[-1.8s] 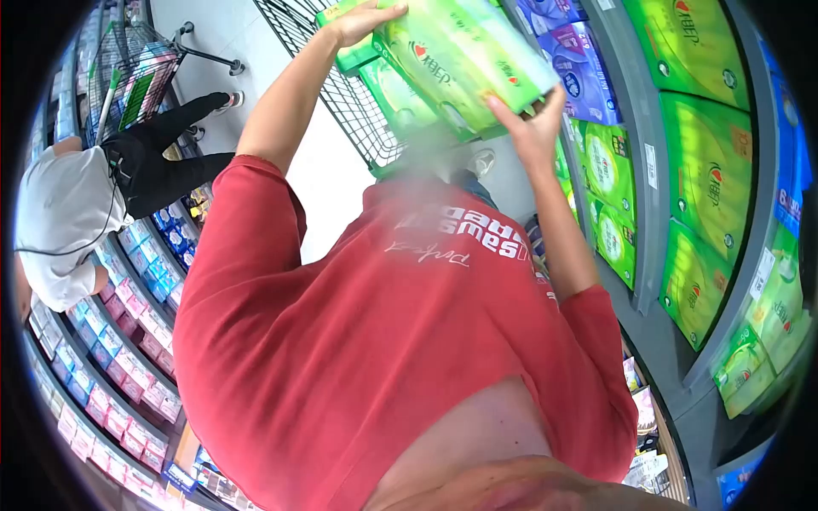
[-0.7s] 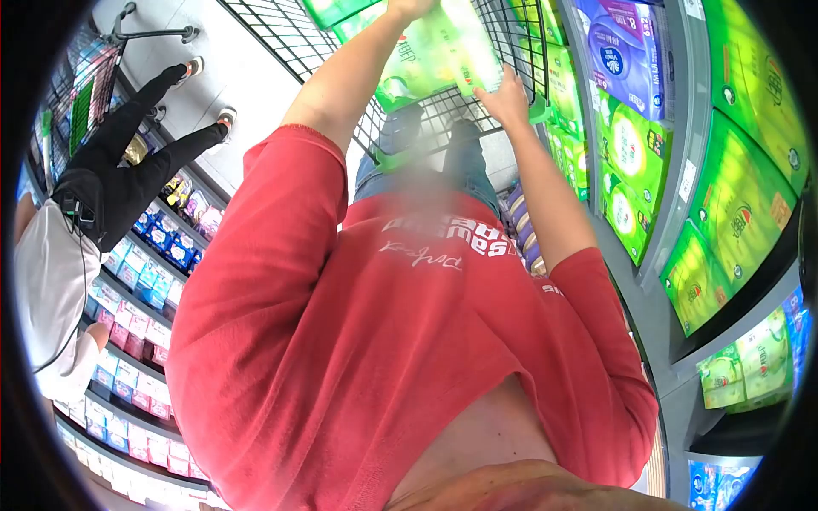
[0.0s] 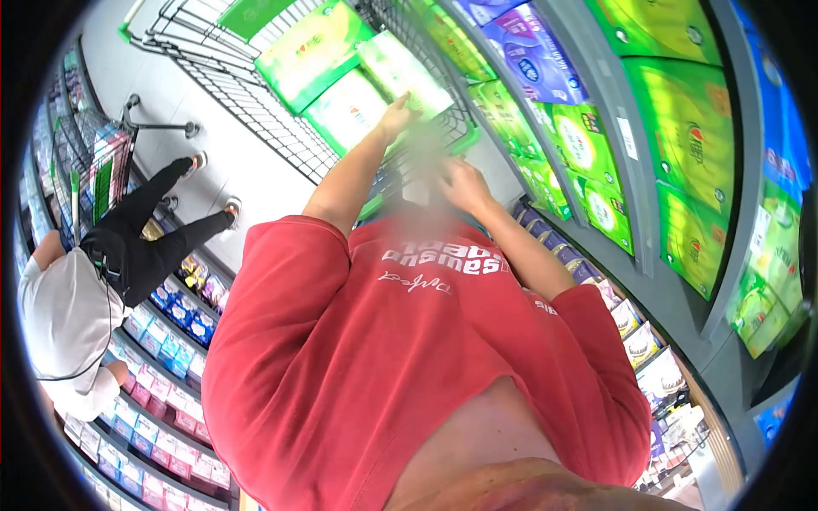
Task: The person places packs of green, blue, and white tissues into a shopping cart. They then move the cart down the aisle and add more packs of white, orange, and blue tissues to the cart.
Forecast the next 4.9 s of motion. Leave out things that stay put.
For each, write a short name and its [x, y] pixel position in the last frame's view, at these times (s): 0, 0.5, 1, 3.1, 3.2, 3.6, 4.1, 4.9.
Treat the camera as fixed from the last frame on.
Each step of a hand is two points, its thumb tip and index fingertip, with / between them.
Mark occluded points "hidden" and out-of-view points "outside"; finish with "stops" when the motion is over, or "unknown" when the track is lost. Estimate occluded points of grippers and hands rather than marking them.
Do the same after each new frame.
green tissue pack: [780, 243] [780, 243] [780, 243] hidden [627, 123] [398, 128] [363, 117] [362, 116]
left hand: [417, 112]/[406, 94] [427, 128]/[428, 127] [730, 251]/[743, 250] unknown
right hand: [442, 177]/[441, 158] [525, 198]/[529, 186] [705, 257]/[715, 248] unknown

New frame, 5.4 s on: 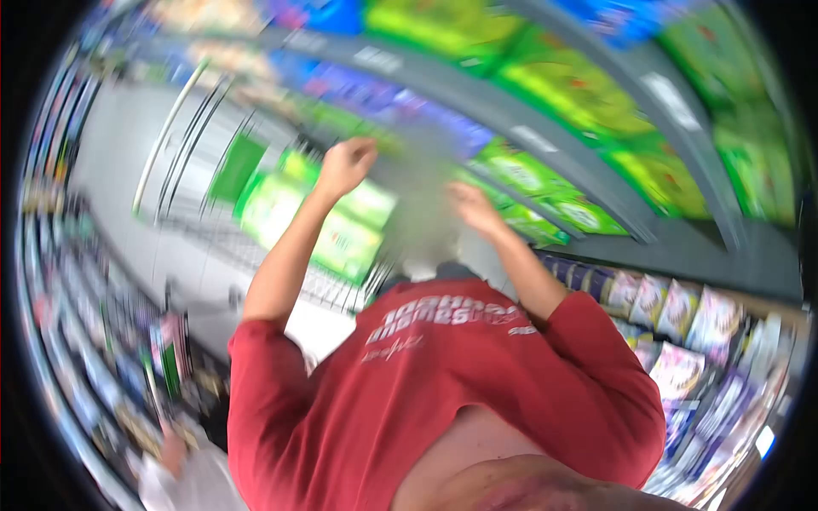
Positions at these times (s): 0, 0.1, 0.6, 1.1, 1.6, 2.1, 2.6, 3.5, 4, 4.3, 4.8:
green tissue pack: [757, 172] [757, 172] [757, 172] [763, 176] [779, 197] [747, 223] [388, 204] [303, 250] [314, 254] [234, 238] [234, 238]
left hand: [372, 154]/[371, 144] [440, 131]/[442, 117] [751, 183]/[765, 162] [758, 159]/[755, 116] [764, 177]/[774, 145] [764, 218]/[789, 143] [335, 189]/[333, 173] [292, 207]/[275, 209] [320, 238]/[308, 229] [362, 295]/[356, 290] [380, 288]/[369, 286]
right hand: [442, 201]/[439, 188] [494, 187]/[490, 173] [767, 215]/[771, 211] [767, 206]/[770, 207] [772, 225]/[773, 223] [783, 262]/[792, 250] [483, 156]/[473, 150] [347, 237]/[357, 238] [364, 244]/[377, 239] [416, 237]/[419, 238] [483, 248]/[486, 254]

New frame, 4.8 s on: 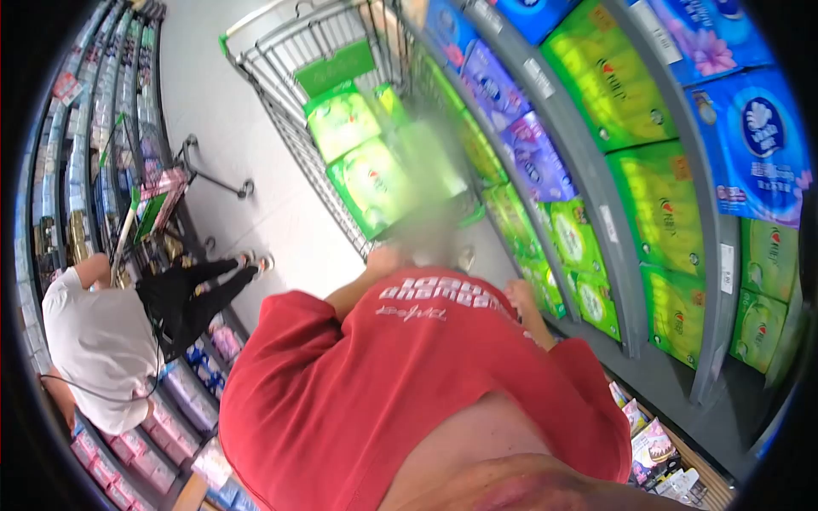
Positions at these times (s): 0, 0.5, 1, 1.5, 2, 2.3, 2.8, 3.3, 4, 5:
wire shopping cart with green trim: [358, 128] [341, 82] [324, 60] [322, 65] [317, 78] [322, 91] [317, 79] stops
blue Vinda tissue pack: [754, 143] [754, 143] [754, 143] [754, 143] [754, 143] [754, 143] [754, 143] [760, 148] [775, 165] hidden
left hand: [410, 260]/[398, 252] [399, 211]/[385, 209] [365, 173]/[356, 167] [369, 173]/[356, 166] [359, 197]/[353, 182] [399, 194]/[396, 167] [585, 90]/[602, 72] unknown
right hand: [509, 281]/[507, 286] [506, 264]/[504, 272] [491, 251]/[494, 251] [534, 228]/[533, 227] [538, 210]/[540, 206] [553, 191]/[551, 186] [716, 230]/[730, 214] [776, 196]/[785, 208] [776, 216]/[793, 224] unknown

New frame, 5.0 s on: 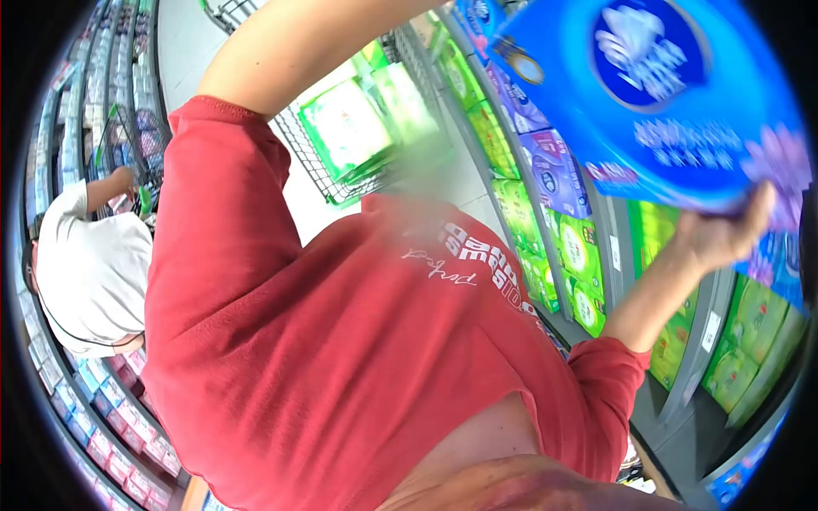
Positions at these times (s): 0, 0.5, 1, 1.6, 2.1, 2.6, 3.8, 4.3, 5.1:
blue Vinda tissue pack: [748, 123] [748, 123] [748, 123] [748, 123] [748, 123] [763, 100] [779, 113] [623, 74] [408, 104]

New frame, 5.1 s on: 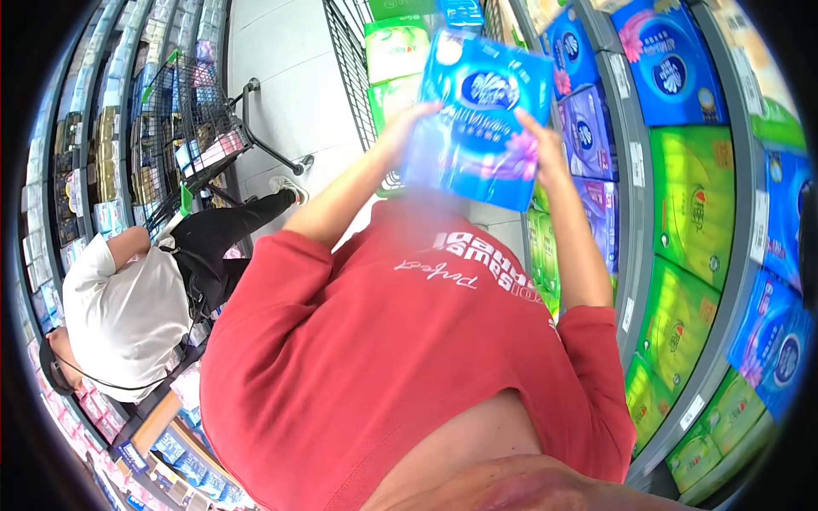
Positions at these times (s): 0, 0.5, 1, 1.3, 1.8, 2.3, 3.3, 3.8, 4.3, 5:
blue Vinda tissue pack: [483, 118] [418, 94] [392, 39] stops
blue Vinda tissue pack: [773, 345] [773, 345] [773, 345] [773, 345] [773, 345] [774, 358] [753, 403] [763, 379] [611, 127] [424, 121]
left hand: [434, 107]/[444, 109] [374, 84]/[386, 89] [382, 143]/[386, 145] [403, 129]/[405, 131] [606, 213]/[615, 204] unknown
right hand: [521, 113]/[519, 124] [438, 65]/[437, 78] [438, 149]/[440, 147] [522, 209]/[520, 210] [649, 260]/[658, 247] [767, 397]/[760, 413] [728, 409]/[737, 418] unknown

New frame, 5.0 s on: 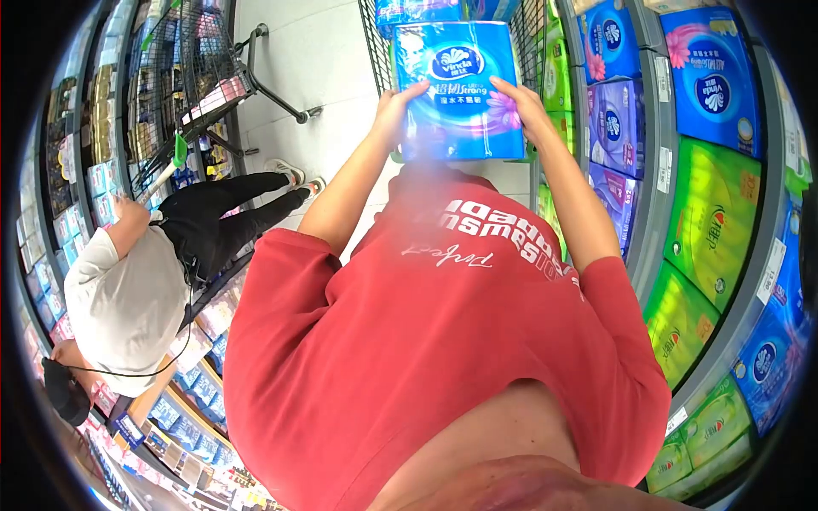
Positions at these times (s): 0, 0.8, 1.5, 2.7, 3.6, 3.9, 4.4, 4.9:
blue Vinda tissue pack: [458, 89] [434, 78] stops
blue Vinda tissue pack: hidden hidden hidden [770, 376] [610, 172] [537, 126] [560, 99] [506, 54]
left hand: [425, 88]/[428, 92] [461, 77]/[451, 57] unknown
right hand: [496, 81]/[494, 88] [522, 145]/[528, 138] [786, 351]/[791, 346] [752, 372]/[764, 380] unknown

